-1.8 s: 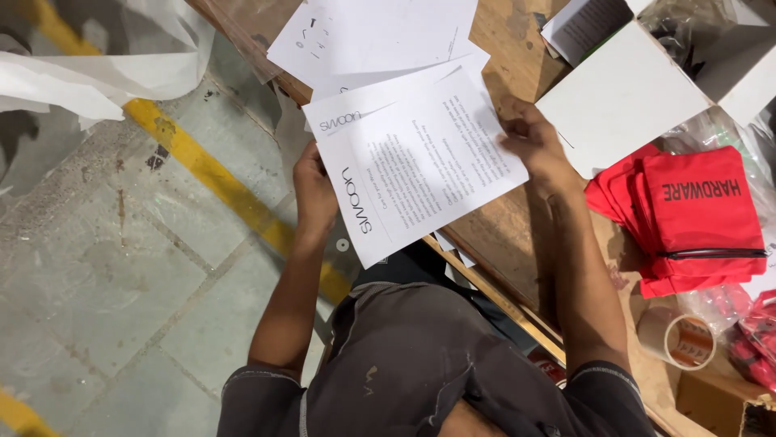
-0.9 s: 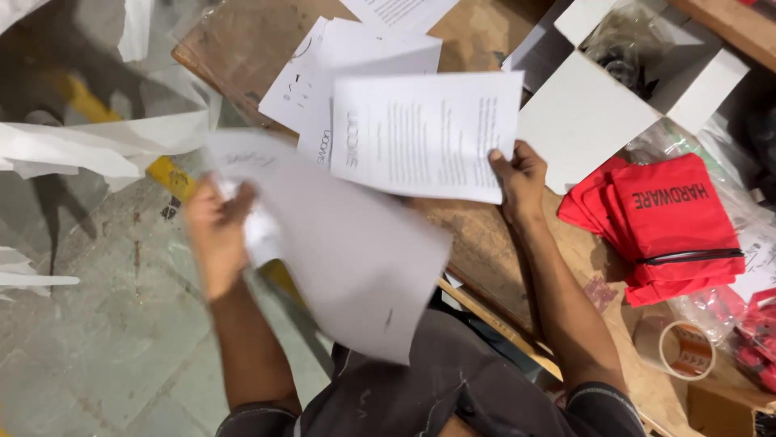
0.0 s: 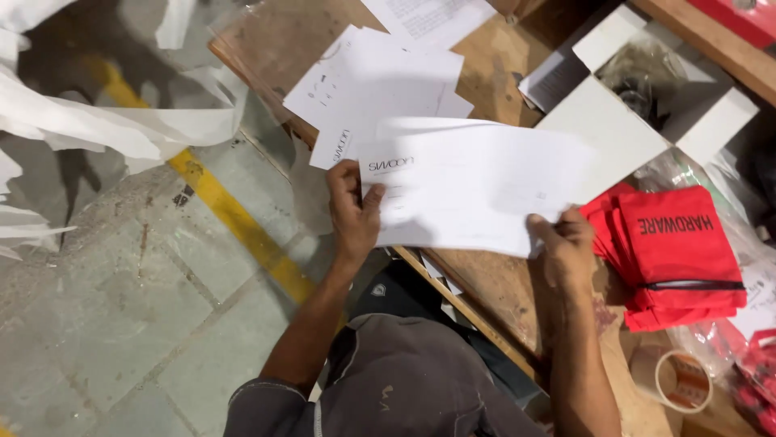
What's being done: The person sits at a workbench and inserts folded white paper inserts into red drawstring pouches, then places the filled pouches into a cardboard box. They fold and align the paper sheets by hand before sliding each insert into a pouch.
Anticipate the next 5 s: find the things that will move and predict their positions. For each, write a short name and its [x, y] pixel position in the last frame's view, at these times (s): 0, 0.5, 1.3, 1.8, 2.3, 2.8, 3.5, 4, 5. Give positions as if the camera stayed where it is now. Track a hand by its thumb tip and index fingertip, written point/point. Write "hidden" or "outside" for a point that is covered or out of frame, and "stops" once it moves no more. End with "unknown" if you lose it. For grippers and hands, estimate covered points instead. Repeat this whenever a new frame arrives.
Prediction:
white printed paper sheets: [475, 186] [502, 190] [482, 195] [447, 184] [439, 187] [437, 207] [436, 202] [461, 206] [457, 192]
left hand: [382, 183]/[368, 165] [408, 167]/[402, 150] [406, 184]/[415, 184] [403, 178]/[421, 187] [400, 177]/[421, 182] [413, 183]/[408, 175] [409, 201]/[413, 162] [433, 192]/[443, 164] [452, 227]/[465, 217]
right hand: [544, 236]/[550, 243] [551, 193]/[549, 176] [541, 220]/[571, 194] [445, 251]/[432, 219] [426, 275]/[418, 233] [425, 197]/[453, 149] [450, 230]/[476, 199] [503, 277]/[509, 257] [503, 228]/[489, 198]

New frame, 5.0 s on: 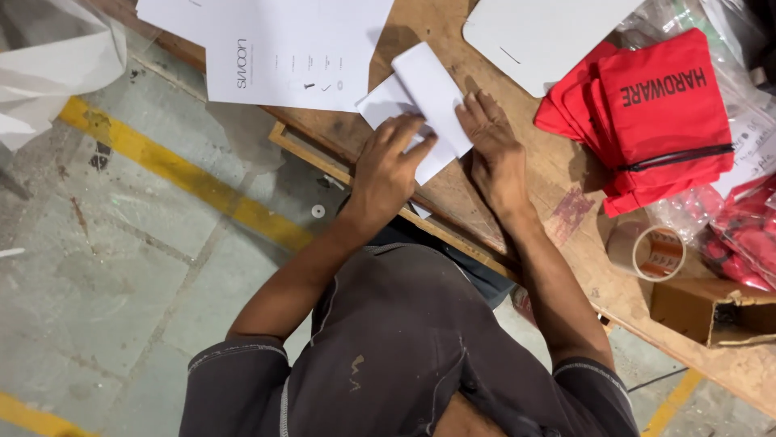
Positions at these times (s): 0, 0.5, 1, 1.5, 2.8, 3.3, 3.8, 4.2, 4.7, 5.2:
white printed paper sheets: [418, 109] [417, 113] [414, 111] [413, 110] [431, 156] [440, 150] [441, 148] [443, 119] [441, 129] [436, 136]
left hand: [420, 153]/[431, 138] [415, 152]/[405, 130] [413, 153]/[414, 134] [425, 153]/[428, 123] [403, 141]/[432, 103] [402, 123]/[428, 87] [411, 114]/[431, 90] [415, 107]/[432, 87] [426, 117]/[426, 94] [430, 119]/[429, 100]
right hand: [478, 141]/[456, 109] [449, 160]/[427, 139] [444, 164]/[421, 138] [455, 170]/[431, 143] [480, 208]/[481, 186] [481, 203]/[484, 177] [469, 156]/[483, 149] [477, 51]/[490, 12] outside outside

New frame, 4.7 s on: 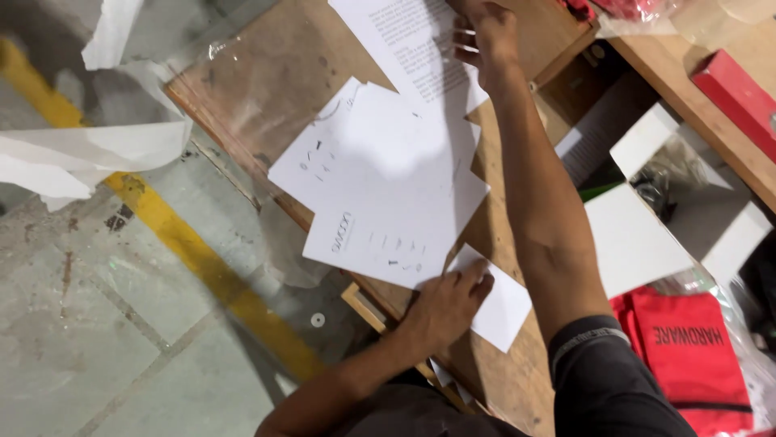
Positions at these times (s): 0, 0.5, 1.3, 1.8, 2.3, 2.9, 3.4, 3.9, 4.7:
white printed paper sheets: [492, 299] [485, 302] [497, 298] [499, 303] [499, 305] [505, 304] [509, 288] [506, 295] [499, 291]
bunch of red pouches: hidden hidden hidden [570, 6] [613, 94] [557, 138] stops
wooden drawer: [540, 34] [533, 23] [477, 25] [444, 26] stops
left hand: [482, 285]/[485, 263] [485, 288]/[482, 264] [492, 287]/[489, 266] [477, 302]/[491, 282] [480, 302]/[493, 284] [487, 297]/[498, 281] [489, 283]/[499, 268] [486, 287]/[496, 272] [486, 282]/[490, 269]
right hand: outside/[463, 10] outside unknown

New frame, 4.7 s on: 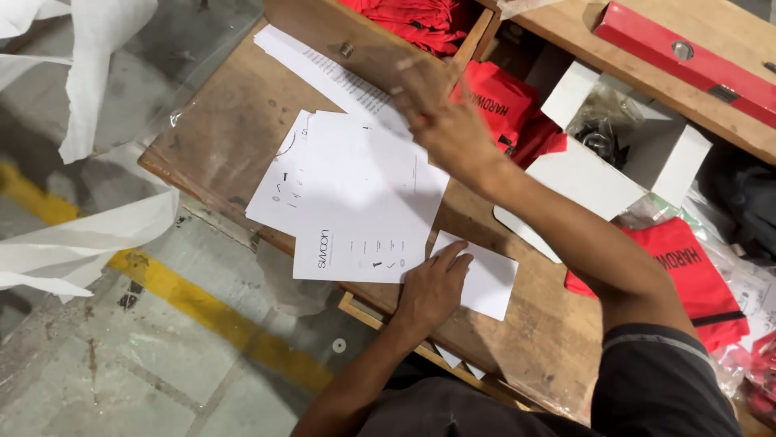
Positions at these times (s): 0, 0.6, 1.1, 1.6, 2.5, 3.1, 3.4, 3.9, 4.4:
white printed paper sheets: [478, 276] [489, 266] [483, 274] [489, 282] [529, 251] [556, 285] [533, 271] [532, 282] [570, 255]
red HARDWARE zip pouch: hidden hidden hidden hidden [467, 290] [480, 290] [499, 284] [499, 294] [513, 270]
wooden drawer: [364, 46] [457, 39] hidden hidden hidden hidden hidden hidden hidden
left hand: [463, 270]/[464, 257] [468, 265]/[473, 253] [473, 270]/[475, 259] [475, 275]/[476, 259] [439, 316]/[454, 310] [525, 315]/[526, 306] [537, 318]/[541, 306] [542, 322]/[541, 311] [494, 320]/[496, 307]
right hand: [436, 125]/[402, 87] [436, 64]/[427, 53] [520, 226]/[521, 213] unknown

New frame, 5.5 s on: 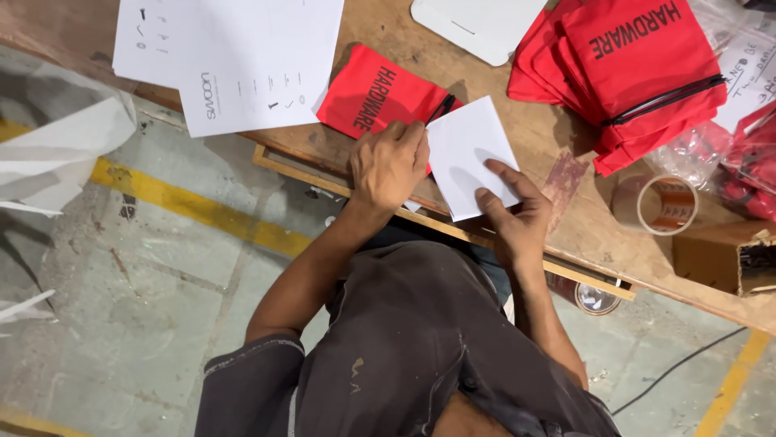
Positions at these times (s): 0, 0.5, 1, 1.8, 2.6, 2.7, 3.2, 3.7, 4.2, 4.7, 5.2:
white printed paper sheets: [473, 158] [464, 168] [465, 174] [459, 190] [453, 172] [453, 169] [457, 161] [455, 153] [461, 140] [460, 146] [473, 152]
red HARDWARE zip pouch: [382, 103] [395, 98] [389, 107] [419, 103] [409, 92] [409, 92] [398, 92] [404, 76] [413, 65] [405, 81] [430, 86]
left hand: [424, 134]/[417, 132] [427, 139]/[424, 134] [435, 135]/[430, 132] [452, 152]/[450, 145] [413, 150]/[411, 124] [407, 161]/[400, 130] [434, 153]/[431, 130] [451, 122]/[462, 104] [437, 124]/[450, 99] [426, 159]/[429, 133] [454, 138]/[462, 121]
right hand: [488, 190]/[499, 166] [476, 199]/[479, 174] [479, 182]/[503, 153] [472, 187]/[479, 169] [474, 167]/[479, 170] [475, 167]/[481, 170] [483, 158]/[491, 159] [483, 181]/[476, 170] [486, 165]/[478, 164] [490, 166]/[484, 155] [493, 161]/[492, 153]

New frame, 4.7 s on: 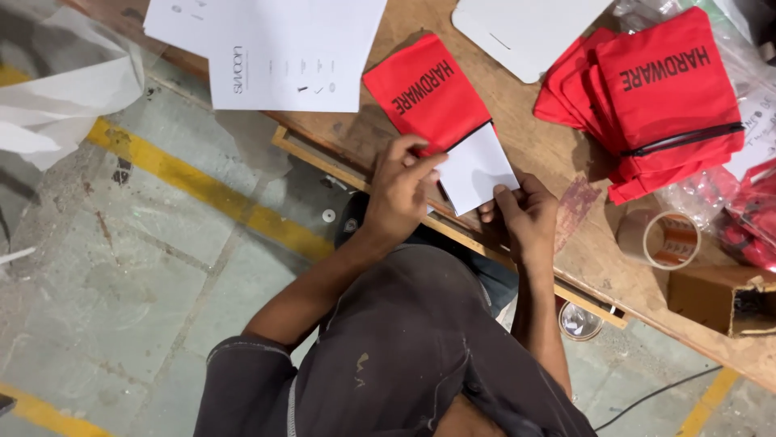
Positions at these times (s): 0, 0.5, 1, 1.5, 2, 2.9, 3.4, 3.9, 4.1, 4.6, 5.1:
white printed paper sheets: [470, 164] [482, 172] [491, 172] [478, 175] [482, 177] hidden hidden hidden hidden hidden hidden
red HARDWARE zip pouch: [427, 95] [448, 102] [446, 120] [446, 136] [469, 133] [668, 91] stops
red HARDWARE zip pouch: hidden hidden hidden hidden hidden hidden hidden hidden outside outside [435, 71]
left hand: [436, 172]/[443, 148] [466, 155]/[475, 140] [460, 179]/[476, 155] [457, 181]/[474, 162] [468, 189]/[483, 164] [472, 203]/[483, 190] [475, 214]/[484, 204] [471, 211]/[483, 201] [473, 211]/[484, 199] [474, 215]/[484, 204] [440, 159]/[443, 141]
right hand: [497, 187]/[492, 175] [501, 183]/[500, 174] [502, 177]/[509, 178] [478, 190]/[470, 191] [480, 179]/[504, 168] [695, 111]/[715, 86] unknown

